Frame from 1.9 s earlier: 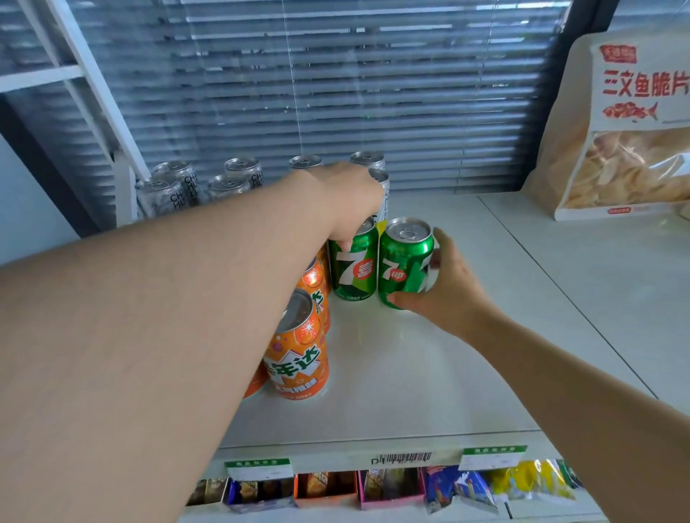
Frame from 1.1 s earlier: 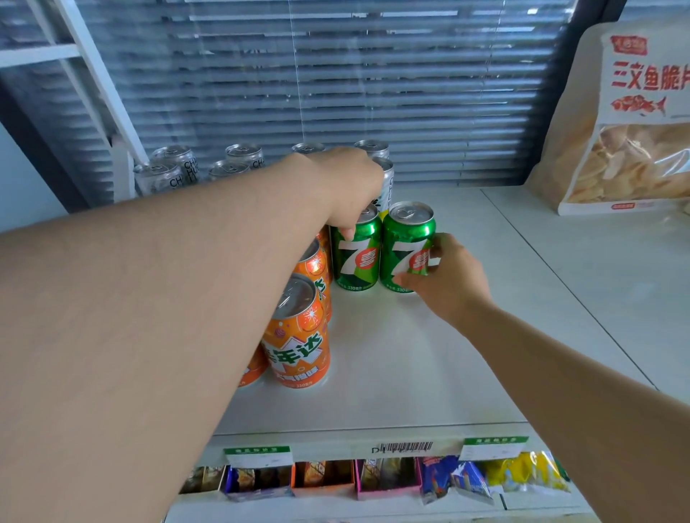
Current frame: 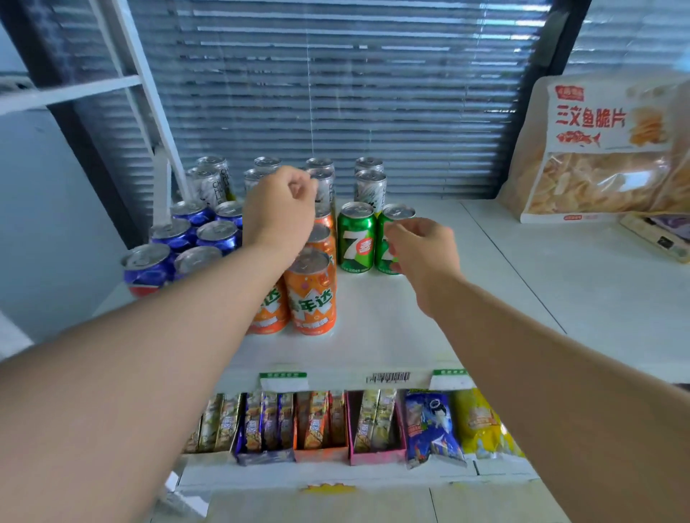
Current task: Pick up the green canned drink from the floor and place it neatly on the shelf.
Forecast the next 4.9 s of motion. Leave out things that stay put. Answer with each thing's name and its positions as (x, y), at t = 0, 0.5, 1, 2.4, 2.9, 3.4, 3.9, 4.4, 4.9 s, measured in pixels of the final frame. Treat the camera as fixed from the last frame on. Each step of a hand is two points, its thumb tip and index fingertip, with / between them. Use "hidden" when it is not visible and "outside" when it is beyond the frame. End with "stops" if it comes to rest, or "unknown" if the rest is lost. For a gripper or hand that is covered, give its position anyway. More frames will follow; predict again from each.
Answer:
green 7up can: hidden outside outside outside outside (59, 471) (323, 340) (420, 317) (424, 311)
green 7up can: hidden outside outside outside outside (134, 510) (418, 347) (496, 324) (484, 312)
left hand: (312, 174)/(312, 176) (63, 391)/(85, 396) outside outside outside (81, 474)/(108, 446) (351, 347)/(339, 318) (449, 335)/(412, 279) (467, 299)/(415, 246)
right hand: (388, 231)/(385, 243) (147, 379)/(133, 402) outside outside outside (152, 436)/(208, 446) (391, 303)/(425, 337) (465, 301)/(482, 317) (446, 315)/(486, 293)

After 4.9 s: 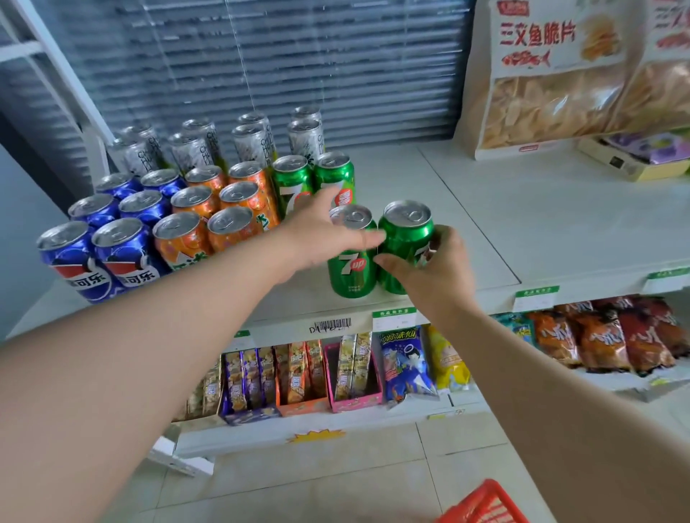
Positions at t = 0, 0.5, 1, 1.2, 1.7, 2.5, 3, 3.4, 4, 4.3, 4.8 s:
green 7up can: (351, 254) (335, 253) (319, 248) (310, 240) (290, 225) stops
green 7up can: (405, 247) (399, 243) (395, 242) (392, 242) (378, 237) (351, 232) (345, 225) (341, 216) (338, 218) (339, 216) (341, 212)
left hand: (387, 236)/(343, 191) (367, 223)/(341, 217) (340, 233)/(325, 217) (327, 227)/(318, 204) (305, 210)/(294, 189) (307, 207)/(294, 189) stops
right hand: (376, 256)/(419, 231) (371, 251)/(419, 222) (368, 251)/(418, 224) (367, 249)/(416, 224) (353, 245)/(403, 220) (342, 273)/(367, 217) (337, 251)/(365, 217) (325, 240)/(362, 216) (329, 249)/(354, 212) (325, 245)/(358, 217) (312, 241)/(359, 221)

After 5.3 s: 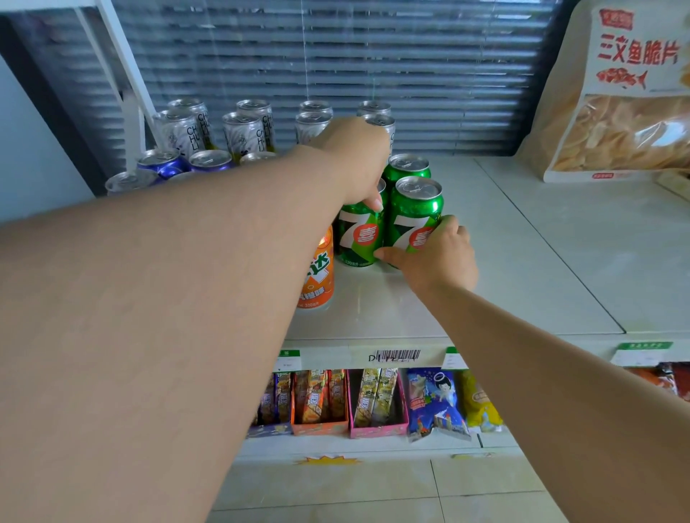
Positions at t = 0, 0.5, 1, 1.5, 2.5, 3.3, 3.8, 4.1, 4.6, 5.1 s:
green 7up can: (360, 228) (359, 231) (366, 198) stops
green 7up can: hidden hidden hidden outside outside outside outside outside outside (297, 458)
left hand: (385, 205)/(367, 185) (385, 210)/(363, 186) (290, 141)/(283, 143) (70, 407)/(87, 390) outside outside outside outside outside outside/(210, 501)
right hand: (374, 249)/(431, 229) (399, 244)/(438, 218) (404, 213)/(397, 218) (171, 402)/(164, 421) outside outside outside outside outside (264, 522)/(276, 496)

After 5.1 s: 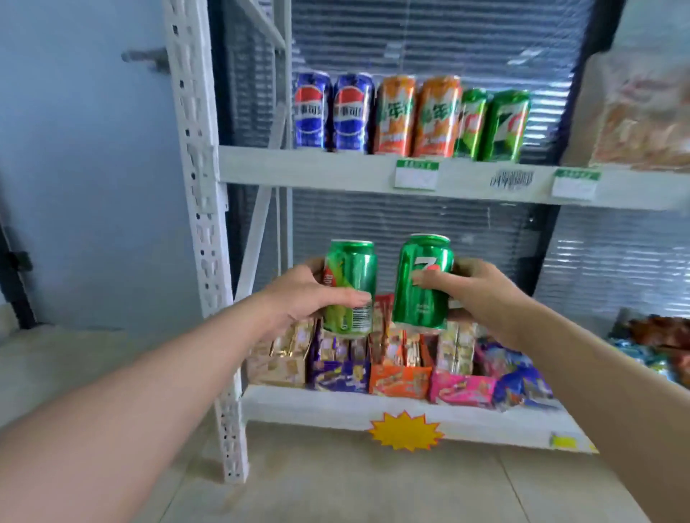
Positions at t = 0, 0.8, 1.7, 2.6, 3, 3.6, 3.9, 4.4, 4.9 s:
green 7up can: (349, 287) (536, 41) (515, 65) (514, 79) (503, 91) (493, 99) (491, 103) stops
green 7up can: (423, 283) (586, 75) (541, 157) (536, 169) (536, 167) (539, 163) (532, 160) (519, 162) (512, 165)
left hand: (373, 307)/(358, 276) (585, 26)/(535, 33) (541, 73)/(517, 49) (523, 72)/(513, 78) (506, 77)/(511, 86) (486, 87)/(505, 87) (480, 91)/(503, 87) stops
right hand: (414, 279)/(417, 279) (588, 39)/(577, 46) (544, 112)/(556, 94) (546, 121)/(560, 114) (542, 121)/(560, 114) (543, 121)/(561, 111) (531, 115)/(562, 111) (521, 135)/(541, 116) (511, 138)/(529, 135)

